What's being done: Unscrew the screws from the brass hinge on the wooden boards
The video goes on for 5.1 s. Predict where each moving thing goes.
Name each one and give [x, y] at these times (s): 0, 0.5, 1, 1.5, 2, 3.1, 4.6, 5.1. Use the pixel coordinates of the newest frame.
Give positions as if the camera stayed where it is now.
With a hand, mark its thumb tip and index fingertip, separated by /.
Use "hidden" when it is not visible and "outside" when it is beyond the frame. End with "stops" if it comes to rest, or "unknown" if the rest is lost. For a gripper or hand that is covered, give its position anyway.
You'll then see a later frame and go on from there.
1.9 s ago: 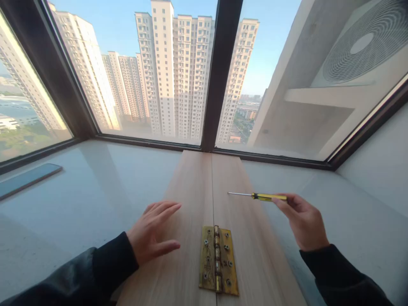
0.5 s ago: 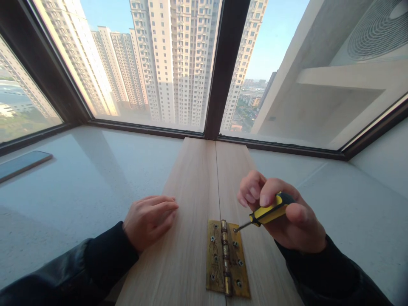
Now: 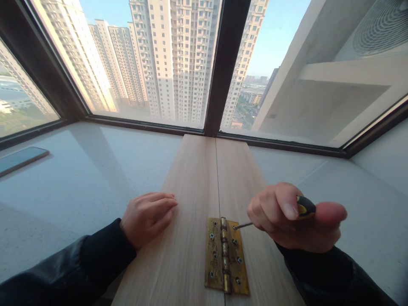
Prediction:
yellow and black screwdriver: [280, 216] [267, 208] [288, 221] [270, 214] [286, 217] [287, 221] [285, 211] [283, 217]
right hand: [340, 205]/[291, 223] [300, 193]/[264, 191] [333, 216]/[305, 226] [312, 223]/[277, 195] [327, 213]/[300, 236] [362, 219]/[293, 226] [361, 222]/[285, 210] [317, 186]/[278, 194]

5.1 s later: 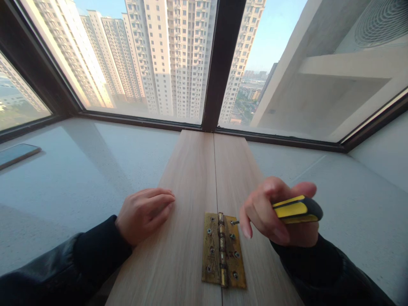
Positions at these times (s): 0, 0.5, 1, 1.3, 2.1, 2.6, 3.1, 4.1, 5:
yellow and black screwdriver: [282, 212] [271, 201] [253, 187] [271, 196] [283, 203] [284, 206] [287, 206] [288, 204] [292, 206]
small metal screw: [232, 223] [234, 221] [231, 220] [232, 216] [238, 217] [240, 218] stops
left hand: [169, 206]/[175, 203] [176, 208]/[185, 195] [179, 207]/[187, 191] stops
right hand: [318, 179]/[277, 189] [324, 176]/[270, 199] [277, 151]/[248, 174] [286, 160]/[272, 194] [316, 169]/[283, 219] [326, 182]/[281, 211] [313, 169]/[290, 218] [337, 168]/[280, 199] [306, 163]/[288, 201]

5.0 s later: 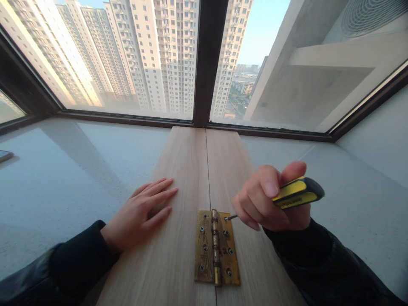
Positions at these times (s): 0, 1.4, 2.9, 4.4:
yellow and black screwdriver: [282, 200] [290, 202] [268, 188] [272, 184]
right hand: [297, 153]/[278, 196] [384, 187]/[283, 196] [329, 169]/[268, 187] [323, 160]/[272, 180]

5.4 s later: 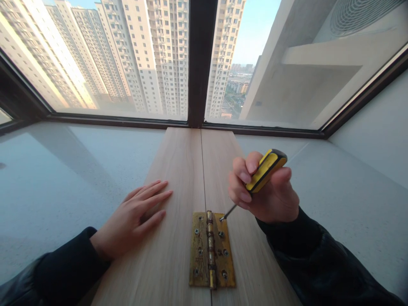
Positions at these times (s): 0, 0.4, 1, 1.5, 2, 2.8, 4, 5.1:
yellow and black screwdriver: [257, 181] [259, 179] [257, 171] [242, 168] [255, 182] [259, 191] hidden [252, 226]
small metal screw: [221, 219] [220, 219] [220, 220] [221, 203] stops
small metal screw: [221, 235] [221, 235] [221, 235] [221, 235] [221, 235] [221, 234] hidden [192, 246]
right hand: [287, 166]/[254, 174] [294, 165]/[257, 175] [288, 149]/[252, 152] [255, 156]/[241, 158] [273, 154]/[261, 175] [288, 183]/[266, 200] unknown

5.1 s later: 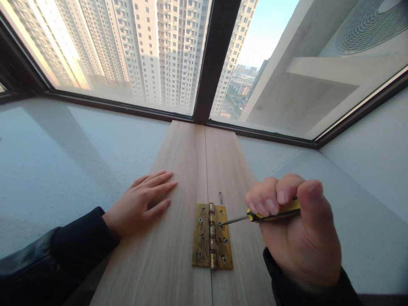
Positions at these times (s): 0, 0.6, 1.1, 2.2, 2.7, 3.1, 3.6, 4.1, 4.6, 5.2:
yellow and black screwdriver: [268, 213] [276, 220] [276, 213] [280, 223] [275, 217] [278, 218] [283, 224] [278, 215] [279, 221] [275, 216]
right hand: [322, 192]/[291, 213] [325, 192]/[301, 211] [319, 192]/[298, 212] [373, 221]/[297, 212] [344, 210]/[296, 209] [358, 204]/[292, 208] [374, 214]/[298, 206] [366, 216]/[294, 201] [340, 234]/[282, 206] [327, 229]/[285, 205]

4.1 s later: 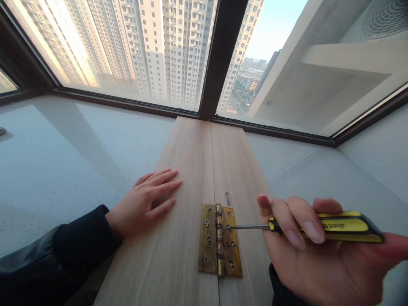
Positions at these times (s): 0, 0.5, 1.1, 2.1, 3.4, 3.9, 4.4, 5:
yellow and black screwdriver: [303, 227] [305, 235] [299, 227] [325, 248] [315, 232] [315, 230] [317, 234] [308, 228]
small metal screw: [229, 227] [230, 228] [230, 229] [236, 232] stops
right hand: outside/[325, 211] [403, 265]/[307, 216] [377, 253]/[310, 214] outside/[325, 220] outside/[315, 212] outside/[315, 213] unknown

